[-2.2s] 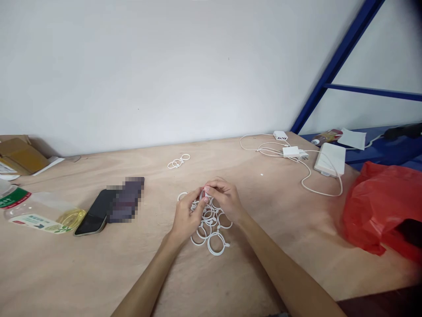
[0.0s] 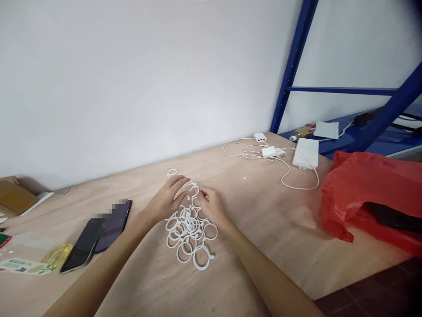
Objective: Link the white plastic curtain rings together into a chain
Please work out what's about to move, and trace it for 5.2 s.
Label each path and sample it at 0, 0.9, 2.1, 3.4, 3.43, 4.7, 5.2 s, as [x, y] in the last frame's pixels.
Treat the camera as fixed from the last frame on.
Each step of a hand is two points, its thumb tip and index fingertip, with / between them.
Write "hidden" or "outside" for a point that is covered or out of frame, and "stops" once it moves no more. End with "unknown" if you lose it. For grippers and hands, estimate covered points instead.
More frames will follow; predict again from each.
white plastic curtain ring: hidden [177, 189] [168, 211] hidden hidden hidden hidden
white plastic curtain ring: [193, 189] [200, 185] [202, 193] [173, 204] [174, 204] [181, 208] [179, 208]
left hand: [187, 191]/[191, 180] [177, 193]/[180, 196] [186, 210]/[187, 201] [180, 204]/[187, 203] [180, 205]/[188, 204] [185, 213]/[189, 207] [185, 212]/[184, 200]
right hand: [197, 192]/[192, 194] [201, 184]/[200, 191] [182, 200]/[182, 201] [177, 207]/[175, 210] [175, 209]/[173, 212] [181, 199]/[182, 206] [184, 200]/[180, 203]

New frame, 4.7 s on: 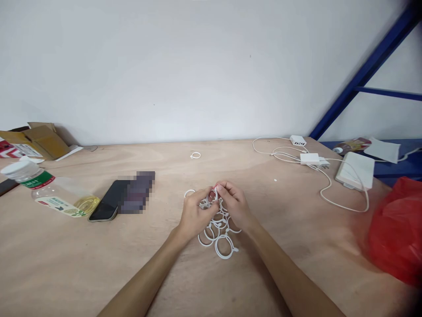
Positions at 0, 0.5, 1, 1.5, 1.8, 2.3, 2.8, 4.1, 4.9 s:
pile of white curtain rings: [218, 228] [218, 228] [218, 228] [218, 228] [218, 228] [218, 228] [218, 228] [226, 172] [225, 168]
white plastic curtain ring: [196, 155] [196, 155] [196, 155] [196, 164] [196, 179] [205, 193] [206, 189] hidden hidden
left hand: [215, 200]/[219, 194] [212, 198]/[212, 186] [202, 191]/[206, 186] [194, 184]/[192, 175] [198, 186]/[192, 173] [208, 196]/[207, 188] [204, 196]/[207, 185] [227, 183]/[214, 163] [201, 209]/[196, 188]
right hand: [217, 185]/[215, 192] [217, 186]/[212, 189] [205, 163]/[200, 158] [197, 166]/[194, 168] [198, 179]/[198, 185] [210, 185]/[206, 183] [212, 186]/[209, 183] [229, 184]/[235, 169] [248, 208]/[256, 191]

